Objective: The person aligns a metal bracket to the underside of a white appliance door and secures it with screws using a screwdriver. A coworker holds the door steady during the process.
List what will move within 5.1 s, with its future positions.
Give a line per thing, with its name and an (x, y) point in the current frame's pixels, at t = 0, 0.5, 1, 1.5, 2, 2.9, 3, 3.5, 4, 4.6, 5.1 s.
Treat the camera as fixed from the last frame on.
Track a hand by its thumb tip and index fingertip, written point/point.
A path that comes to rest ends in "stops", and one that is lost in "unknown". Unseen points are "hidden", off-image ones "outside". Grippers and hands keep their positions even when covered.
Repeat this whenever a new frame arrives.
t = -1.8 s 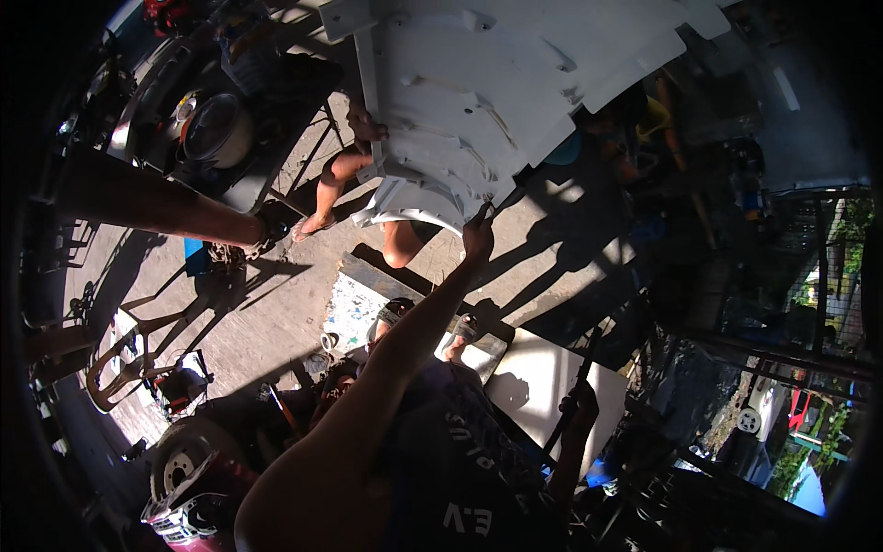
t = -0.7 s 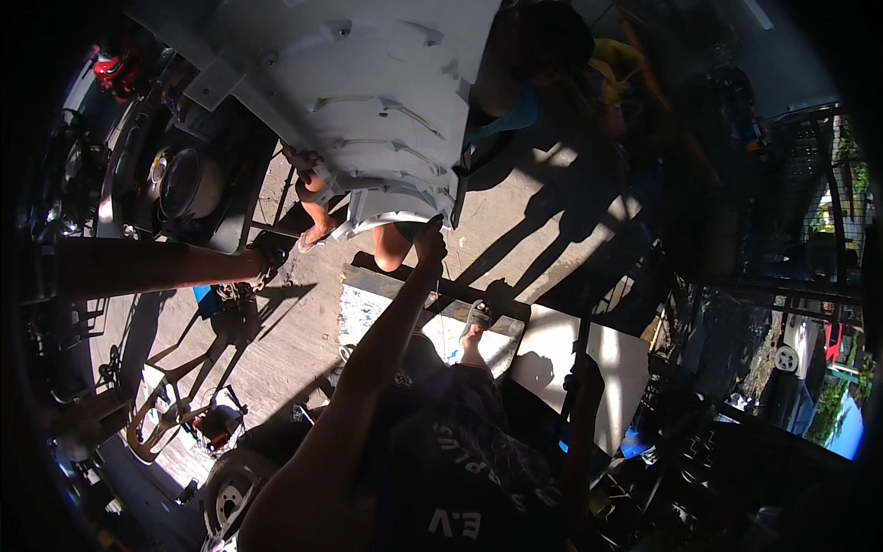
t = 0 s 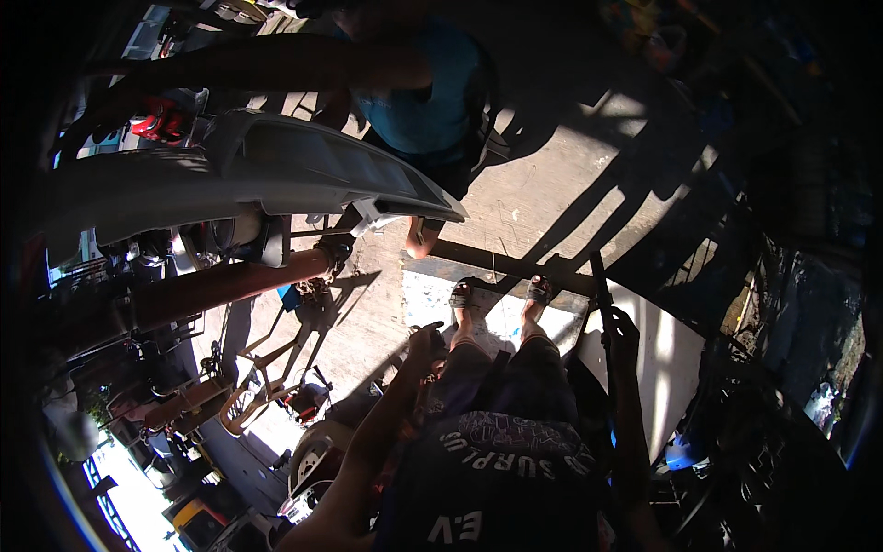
black metal tube with mounting tabs: (607, 324) (592, 285) (603, 283) (598, 316) (573, 268) (563, 240) (564, 210) (493, 241) (448, 253) (443, 235) (450, 233)
left hand: (438, 329)/(443, 325) (460, 341)/(454, 325) (529, 337)/(536, 318) (509, 334)/(526, 312) (481, 309)/(506, 296) (432, 281)/(460, 282) (422, 265)/(449, 261) (398, 236)/(394, 206) (402, 225)/(414, 201) (396, 200)/(414, 180) (406, 192)/(423, 172)
right hand: (605, 318)/(605, 312) (589, 296)/(588, 283) (614, 306)/(605, 285) (618, 306)/(600, 261) (599, 278)/(554, 243) (554, 266)/(554, 214) (553, 239)/(564, 200) (479, 266)/(496, 245) (427, 267)/(455, 256) (431, 247)/(454, 237) (429, 252)/(458, 235)

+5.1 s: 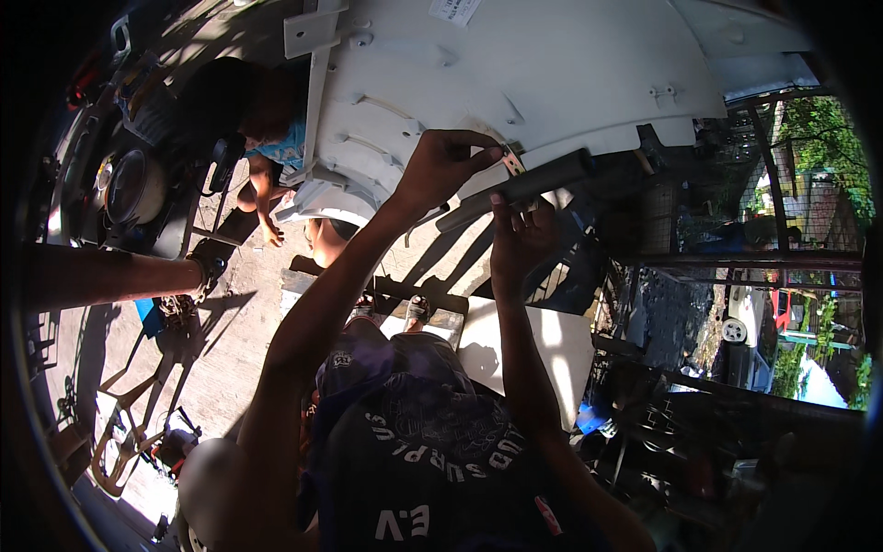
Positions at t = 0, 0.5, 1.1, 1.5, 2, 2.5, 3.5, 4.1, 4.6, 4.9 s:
black metal tube with mounting tabs: (516, 189) (515, 182) (510, 171) (510, 165) (500, 170) (500, 162) (450, 154) (398, 195) (381, 214) (374, 222)
left hand: (499, 154)/(496, 148) (499, 145)/(496, 144) (498, 143)/(497, 141) (500, 142)/(498, 139) (506, 139)/(502, 138) (500, 134)/(497, 134) (435, 138)/(445, 146) (378, 174)/(362, 144) (343, 200)/(321, 177) (322, 197)/(296, 187)
right hand: (492, 201)/(517, 192) (488, 200)/(510, 194) (484, 189)/(502, 185) (485, 185)/(502, 181) (494, 185)/(506, 179) (490, 180)/(505, 172) (464, 190)/(474, 173) (423, 207)/(435, 186) (416, 212)/(425, 189) (412, 214)/(424, 190)

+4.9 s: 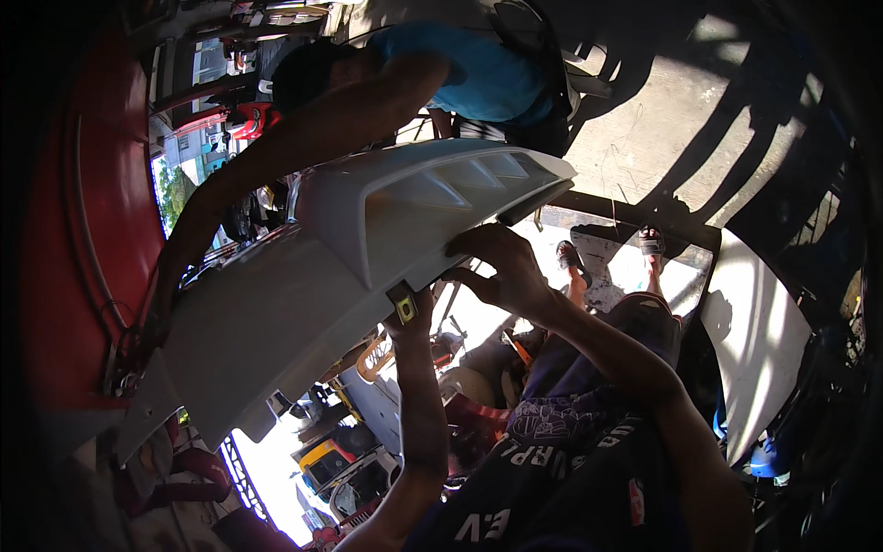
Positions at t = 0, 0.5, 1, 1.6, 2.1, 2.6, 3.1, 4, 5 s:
black metal tube with mounting tabs: (436, 279) (417, 288) (413, 289) (409, 346) (480, 306) (449, 332) (421, 349) (392, 300) (272, 395)
left hand: (401, 264)/(391, 253) (410, 273)/(387, 259) (393, 285)/(381, 276) (400, 342)/(399, 329) (443, 310)/(448, 315) (424, 354)/(416, 329) (431, 322)/(428, 298) (357, 286)/(342, 248) (258, 346)/(247, 306)
right hand: (451, 277)/(454, 253) (421, 293)/(419, 275) (418, 303)/(412, 278) (453, 366)/(443, 338) (478, 334)/(476, 311) (467, 307)/(460, 300) (450, 325)/(443, 324) (405, 317)/(394, 289) (302, 395)/(301, 385)

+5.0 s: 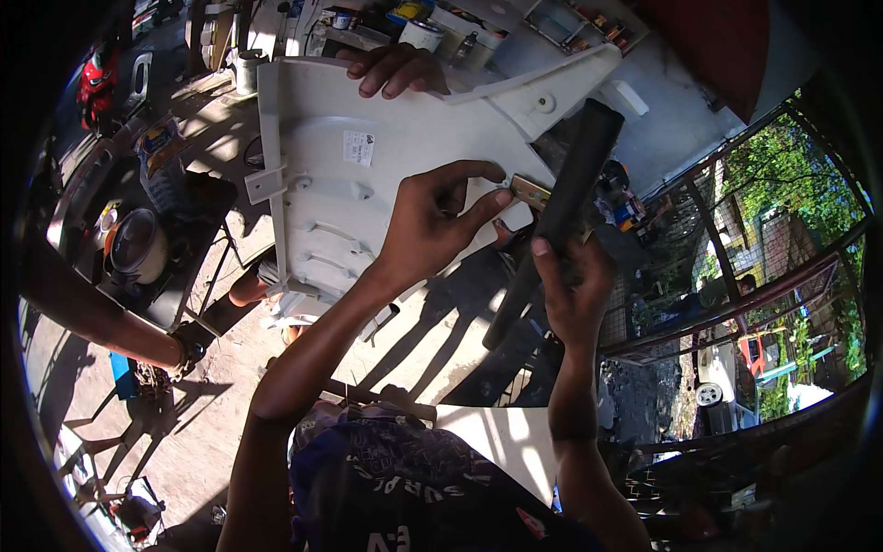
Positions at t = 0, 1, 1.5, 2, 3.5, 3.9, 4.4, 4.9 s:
black metal tube with mounting tabs: (556, 225) (584, 250) hidden hidden (620, 249) (607, 264) (639, 241) (629, 240)
brass-colored bent metal bracket: hidden hidden hidden hidden (185, 301) (571, 202) (603, 191) (594, 187)
left hand: (506, 200)/(495, 180) (513, 220)/(504, 203) (173, 328)/(172, 333) (149, 313)/(145, 318) (194, 302)/(198, 300) (516, 205)/(528, 207) (561, 195)/(568, 197) (563, 180)/(564, 175)
right hand: (539, 243)/(547, 237) (580, 211)/(591, 205) (625, 248)/(651, 232) (681, 262)/(718, 261) (620, 222)/(623, 224) (621, 227)/(616, 229) (628, 198)/(625, 212) (611, 199)/(618, 204)

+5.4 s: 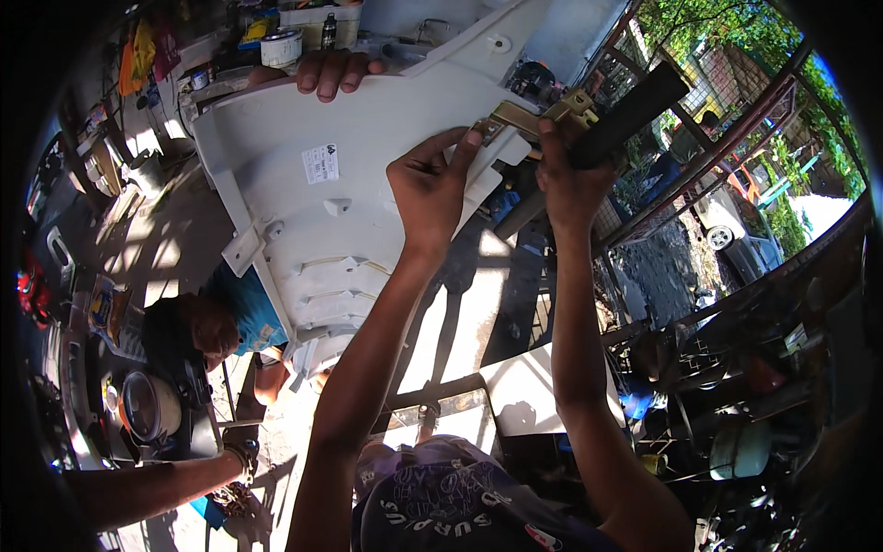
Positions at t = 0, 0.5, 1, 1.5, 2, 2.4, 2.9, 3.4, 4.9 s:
black metal tube with mounting tabs: (586, 152) (570, 143) (574, 153) (573, 157) (568, 151) (570, 150) (575, 146) (561, 173) (562, 144)
left hand: (474, 135)/(469, 133) (476, 126)/(474, 130) (490, 138)/(489, 140) (489, 139)/(490, 140) (476, 133)/(481, 135) (481, 134)/(483, 137) stops
right hand: (541, 125)/(549, 125) (525, 122)/(529, 127) (535, 126)/(542, 134) (534, 129)/(543, 134) (523, 125)/(534, 130) (530, 122)/(543, 132) (539, 123)/(545, 137) (566, 138)/(551, 129) (520, 123)/(537, 123)

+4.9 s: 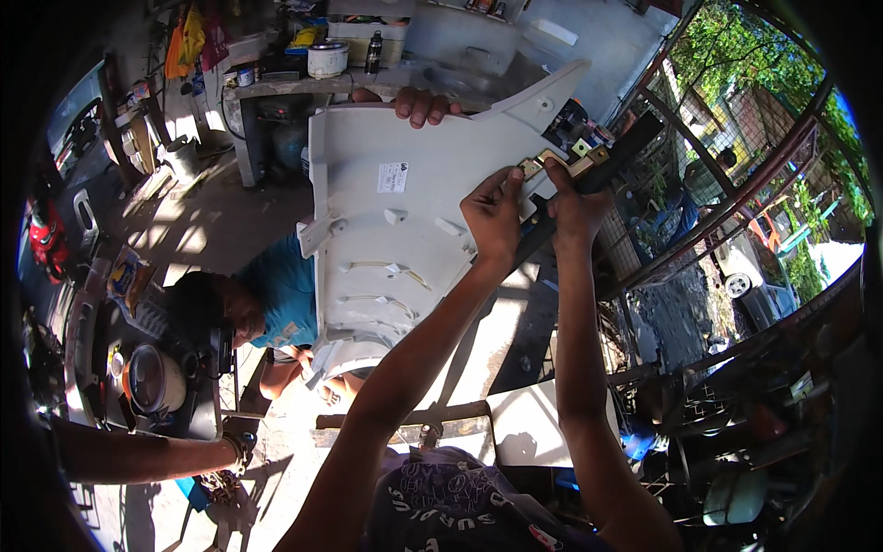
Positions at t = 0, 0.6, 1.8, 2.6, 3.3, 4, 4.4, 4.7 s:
black metal tube with mounting tabs: (586, 185) (558, 218) (592, 234) (491, 300) (479, 273) (479, 268) (487, 248) (497, 249)
left hand: (517, 170)/(520, 172) (518, 170)/(512, 166) (502, 167)/(496, 162) (510, 165)/(506, 161) stops
right hand: (549, 163)/(564, 164) (547, 160)/(566, 159) (609, 224)/(586, 216) (518, 281)/(496, 271) (483, 277)/(486, 271) (484, 273)/(489, 266) (493, 255)/(496, 252) (514, 247)/(513, 245)

